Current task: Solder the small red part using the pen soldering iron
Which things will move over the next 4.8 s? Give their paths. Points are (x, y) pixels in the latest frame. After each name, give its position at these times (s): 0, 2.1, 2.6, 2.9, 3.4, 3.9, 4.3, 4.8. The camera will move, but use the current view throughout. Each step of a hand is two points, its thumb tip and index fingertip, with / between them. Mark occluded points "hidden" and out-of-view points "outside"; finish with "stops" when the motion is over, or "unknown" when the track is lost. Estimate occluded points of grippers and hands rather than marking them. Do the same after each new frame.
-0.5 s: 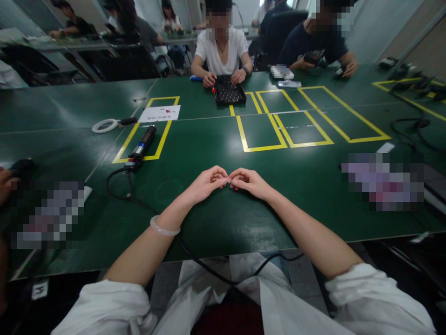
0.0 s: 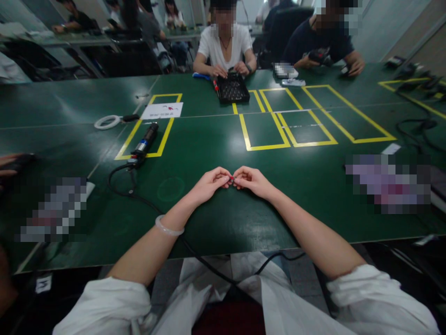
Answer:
black and blue corded pen tool: (145, 143) (145, 143) (151, 144) (153, 144) (215, 157) (232, 161) stops
left hand: (231, 178)/(231, 178) (155, 220)/(164, 219) unknown

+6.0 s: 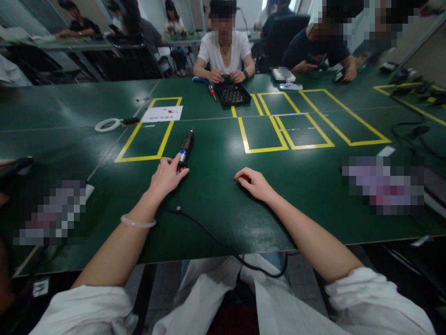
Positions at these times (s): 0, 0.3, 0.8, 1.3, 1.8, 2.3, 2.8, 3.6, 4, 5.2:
black and blue corded pen tool: (185, 152) (150, 147) (142, 146) (140, 147) (140, 147) (140, 147) (140, 147) (140, 147) (140, 147) (162, 149)
small red part: hidden hidden hidden (195, 159) (232, 182) stops
left hand: (188, 169)/(181, 155) (157, 157)/(148, 151) (148, 159)/(138, 157) (192, 156)/(193, 156) (236, 180)/(234, 179) (232, 177)/(232, 179) (233, 183)/(232, 179) (232, 181)/(231, 178) (232, 183)/(231, 180) (178, 167)/(167, 157)

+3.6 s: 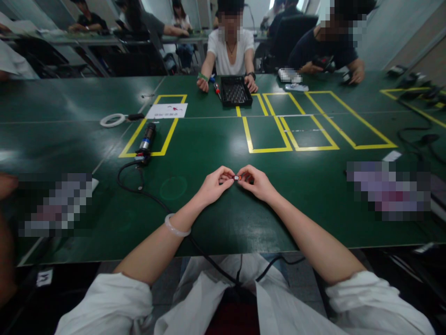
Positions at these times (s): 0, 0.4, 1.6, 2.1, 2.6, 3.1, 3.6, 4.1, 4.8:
black and blue corded pen tool: (146, 143) (146, 143) (167, 146) (230, 159) (237, 163) (237, 162) (236, 160) (207, 150) (141, 144)
left hand: (235, 180)/(234, 177) (236, 182)/(234, 179) (182, 164)/(171, 154) (229, 182)/(226, 164) (233, 185)/(232, 166) (238, 183)/(232, 166) (237, 180)/(234, 162) (209, 165)/(203, 150) (147, 154)/(136, 148)

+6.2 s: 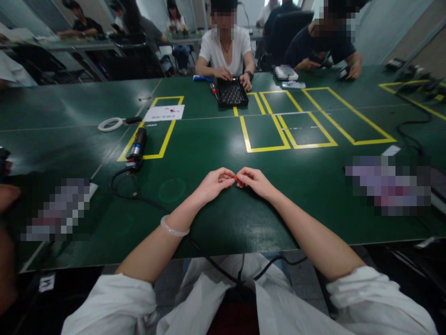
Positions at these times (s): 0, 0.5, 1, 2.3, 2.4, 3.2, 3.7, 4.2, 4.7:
black and blue corded pen tool: (137, 148) (137, 148) (137, 148) (137, 148) (137, 148) (138, 140) (137, 148) (166, 149) (212, 152)
left hand: (236, 181)/(236, 177) (234, 177)/(234, 176) (236, 180)/(233, 179) (235, 182)/(231, 178) (235, 182)/(231, 178) (160, 153)/(145, 139) (144, 165)/(135, 154) unknown

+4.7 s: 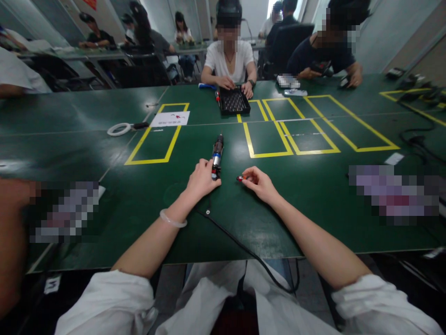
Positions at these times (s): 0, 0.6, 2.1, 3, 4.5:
black and blue corded pen tool: (217, 158) (243, 166) (196, 154) (154, 149) (153, 150)
left hand: (219, 180)/(215, 165) (240, 190)/(240, 170) (197, 169)/(190, 157) (159, 163)/(146, 158) (241, 182)/(240, 177)
right hand: (242, 181)/(243, 177) (243, 186)/(243, 186) (244, 184)/(242, 184) (242, 185)/(240, 185) (240, 183)/(240, 179)

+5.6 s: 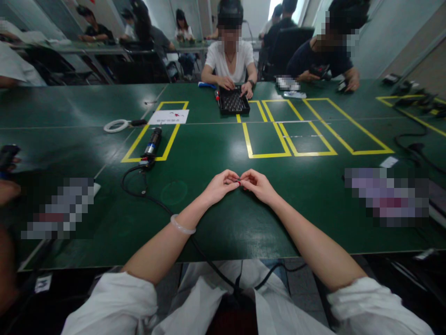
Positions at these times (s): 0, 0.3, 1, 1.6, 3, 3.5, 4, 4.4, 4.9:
black and blue corded pen tool: (151, 148) (151, 148) (151, 148) (151, 148) hidden (220, 162) (233, 166) stops

